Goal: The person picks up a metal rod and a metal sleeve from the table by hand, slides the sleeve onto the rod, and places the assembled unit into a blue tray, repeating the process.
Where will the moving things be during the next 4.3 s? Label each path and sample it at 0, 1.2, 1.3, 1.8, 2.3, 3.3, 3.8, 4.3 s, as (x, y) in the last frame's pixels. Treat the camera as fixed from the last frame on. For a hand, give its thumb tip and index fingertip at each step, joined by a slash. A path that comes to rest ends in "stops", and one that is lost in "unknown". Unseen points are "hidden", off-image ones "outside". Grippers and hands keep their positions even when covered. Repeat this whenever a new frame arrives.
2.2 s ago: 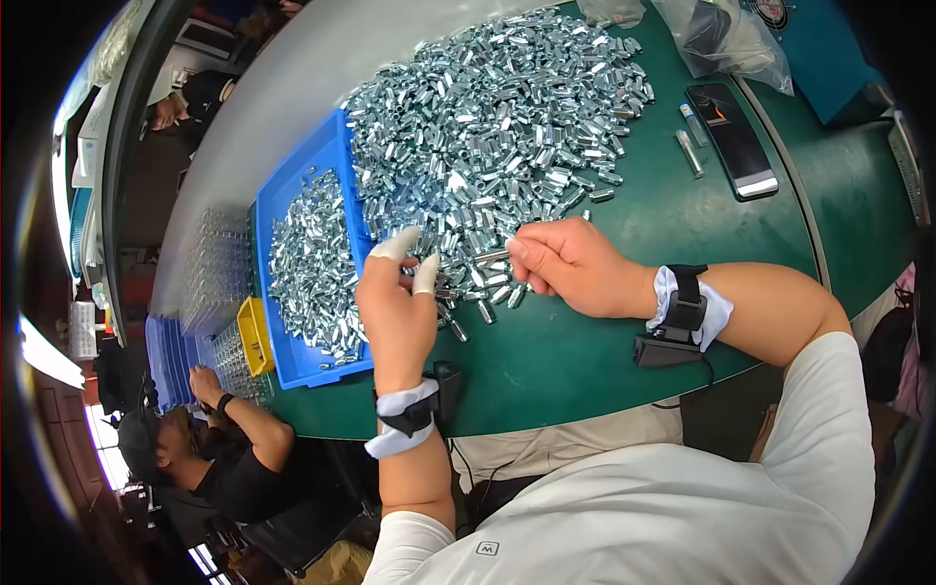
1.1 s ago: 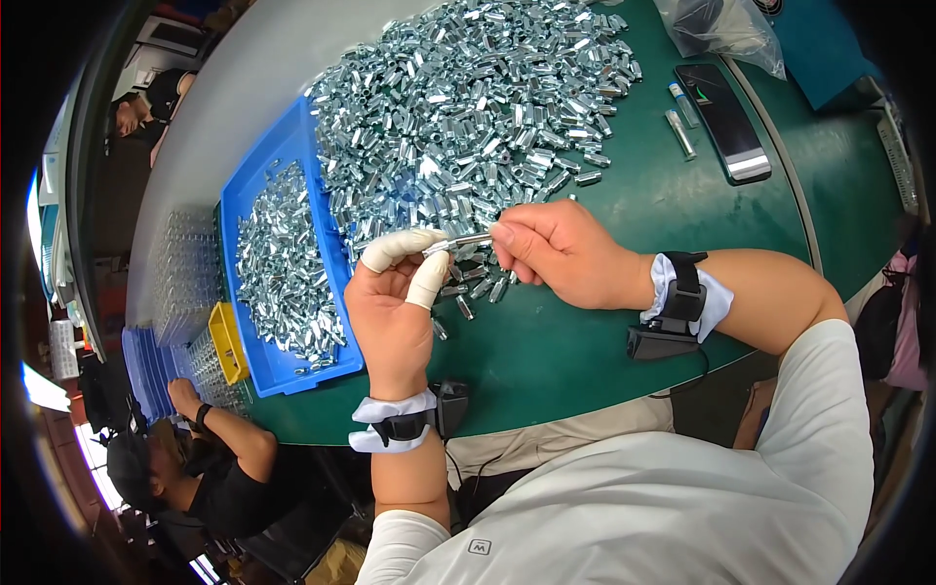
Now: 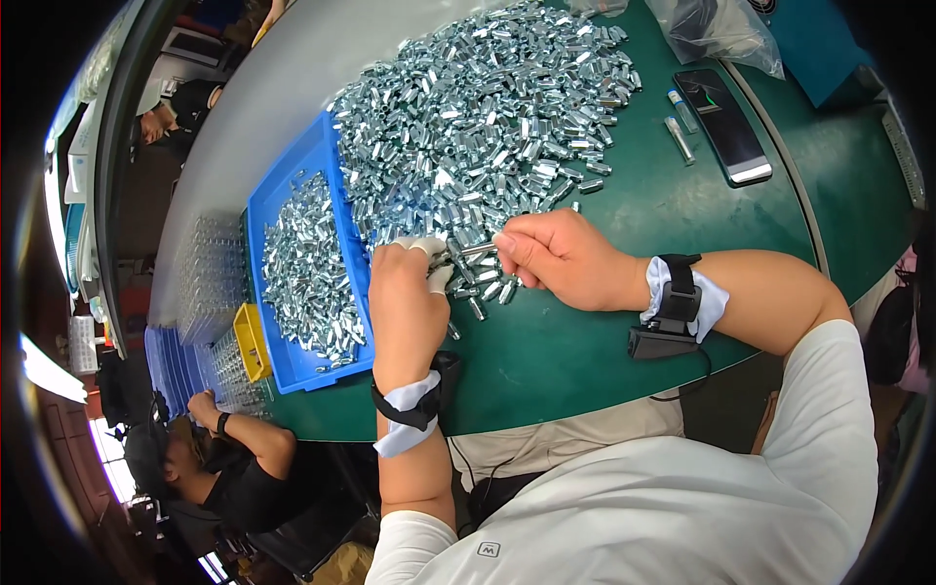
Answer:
left hand: (434, 257)/(437, 239) (354, 277)/(349, 261) (328, 283)/(321, 271) (436, 266)/(433, 243) (453, 271)/(452, 252) (359, 273)/(350, 258) (443, 256)/(436, 237) (454, 267)/(446, 255)

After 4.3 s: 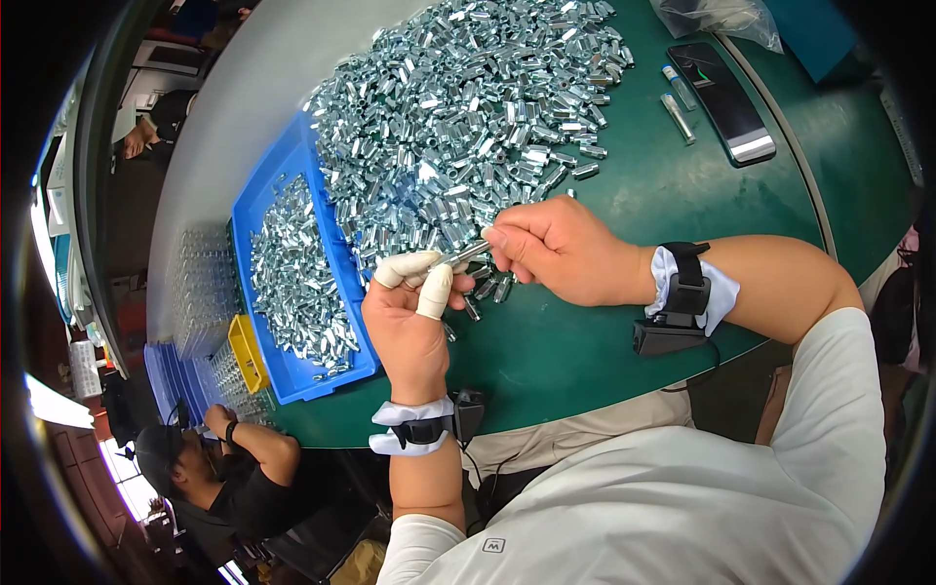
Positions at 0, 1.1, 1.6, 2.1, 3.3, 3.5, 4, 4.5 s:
thin metal rod: (475, 249) (459, 254) (459, 256) (456, 249) (466, 241) (469, 245) (476, 247) (475, 257)
silver metal sleeve: hidden hidden hidden hidden (425, 247) (435, 261) (448, 258) (451, 266)
left hand: (441, 270)/(431, 257) (314, 530)/(320, 469) outside outside (421, 252)/(416, 238) (419, 261)/(427, 248) (430, 264)/(434, 247) (438, 270)/(439, 253)
right hand: (491, 236)/(510, 268) (477, 243)/(499, 271) (479, 244)/(499, 271) (474, 233)/(492, 278) (487, 233)/(503, 262) (492, 233)/(506, 261) (495, 241)/(510, 265) (497, 250)/(508, 269)

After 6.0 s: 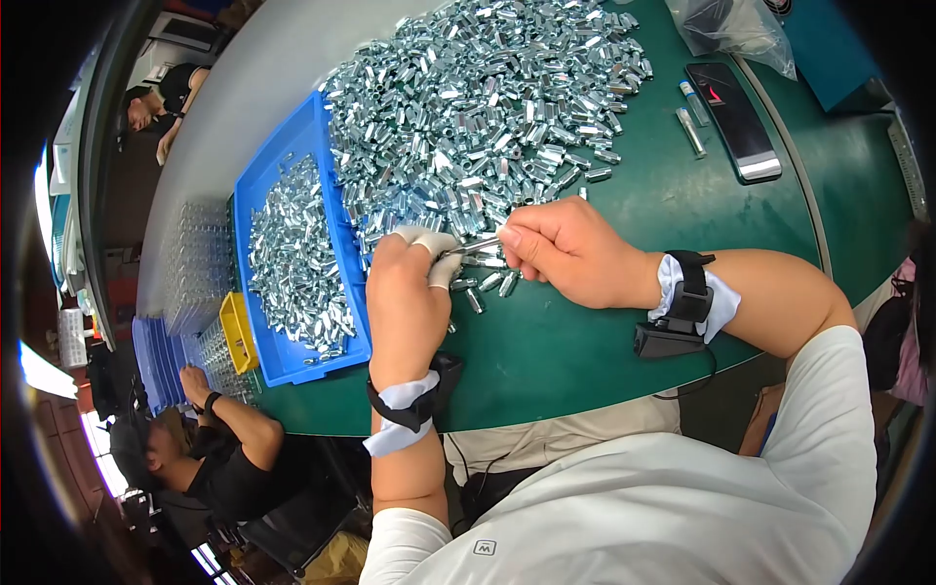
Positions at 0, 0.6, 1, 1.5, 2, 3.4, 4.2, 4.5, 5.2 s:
thin metal rod: hidden (486, 241) (488, 246) (491, 261) (483, 249) (492, 250) (484, 242) stops
silver metal sleeve: (450, 253) (454, 256) (455, 256) (477, 266) hidden hidden hidden hidden hidden
silver metal sleeve: hidden hidden hidden hidden hidden hidden hidden (411, 237) (456, 253)
left hand: (444, 255)/(444, 232) (454, 267)/(445, 249) (457, 266)/(447, 248) (469, 270)/(469, 258) (375, 237)/(361, 220) (463, 261)/(470, 244) (386, 234)/(380, 224) (423, 242)/(420, 227) (463, 259)/(463, 237)

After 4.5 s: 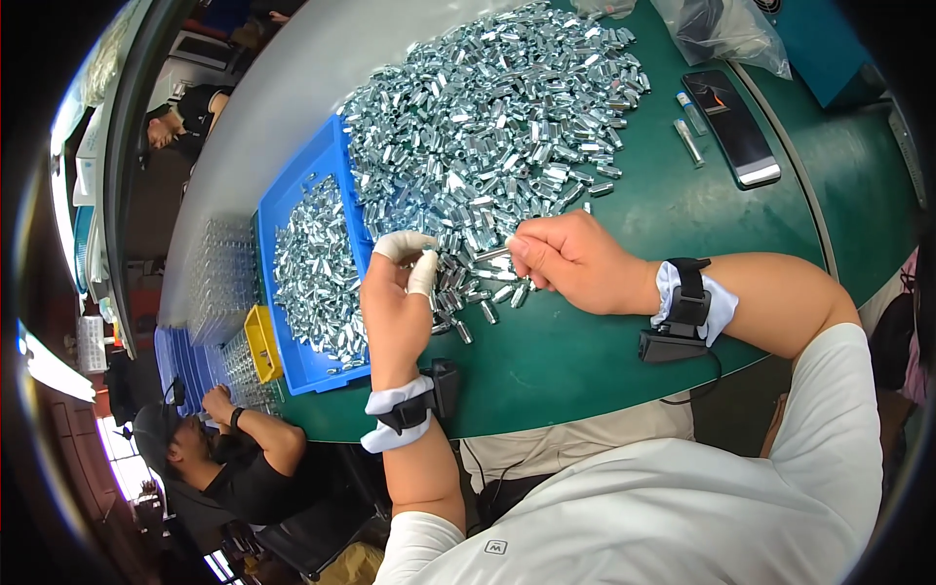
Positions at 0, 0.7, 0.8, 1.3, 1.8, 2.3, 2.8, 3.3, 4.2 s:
silver metal sleeve: (426, 253) (467, 267) (485, 264) hidden hidden hidden hidden hidden hidden
silver metal sleeve: hidden hidden hidden hidden (427, 230) (461, 261) (484, 262) hidden hidden
left hand: (437, 258)/(434, 244) (475, 273)/(474, 252) (476, 275)/(481, 255) (367, 267)/(360, 245) (417, 230)/(413, 206) (466, 265)/(449, 242) (477, 266)/(480, 257) (405, 261)/(390, 245) (467, 261)/(452, 243)

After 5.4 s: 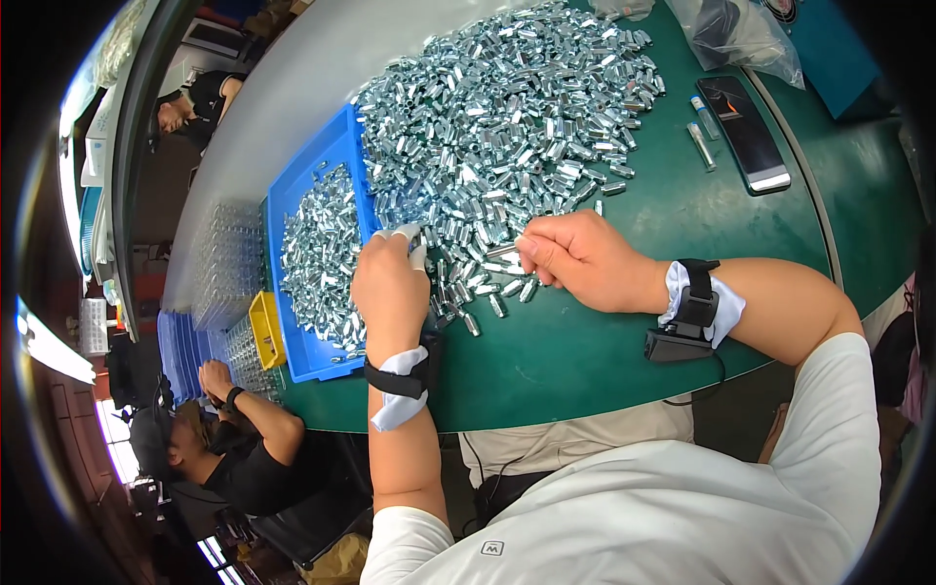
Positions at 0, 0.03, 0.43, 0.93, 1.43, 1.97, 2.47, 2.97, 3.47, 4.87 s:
silver metal sleeve: (415, 241) (415, 240) (476, 253) (482, 255) (492, 257) (465, 260) hidden hidden hidden hidden
silver metal sleeve: hidden hidden hidden hidden hidden hidden hidden (473, 259) (500, 264) hidden
left hand: (404, 247)/(398, 224) (406, 247)/(402, 222) (470, 260)/(474, 244) (477, 262)/(478, 246) (480, 264)/(480, 251) (455, 265)/(458, 254) (402, 259)/(392, 239) (478, 266)/(476, 243) (487, 271)/(489, 252) (478, 262)/(466, 241)

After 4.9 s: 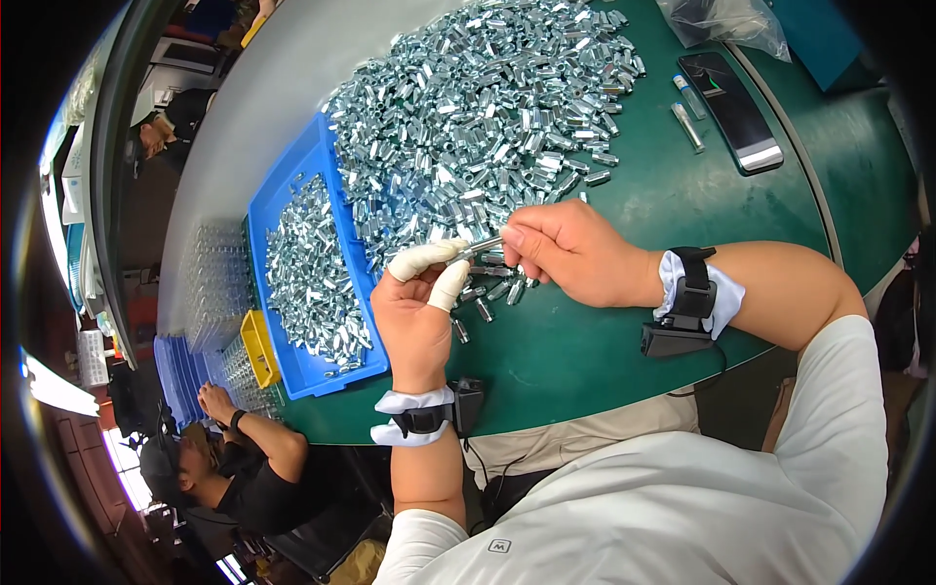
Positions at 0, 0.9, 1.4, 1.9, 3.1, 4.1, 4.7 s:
thin metal rod: (488, 243) (497, 255) (486, 253) (498, 242) (508, 252) (491, 255) (489, 261)
silver metal sleeve: (461, 254) (486, 260) hidden hidden hidden hidden hidden
silver metal sleeve: hidden hidden hidden (464, 250) (488, 264) hidden hidden
left hand: (461, 266)/(446, 245) (471, 267)/(469, 253) (386, 271)/(374, 247) (461, 258)/(452, 240) (507, 270)/(494, 255) (406, 272)/(390, 247) (432, 252)/(428, 229)

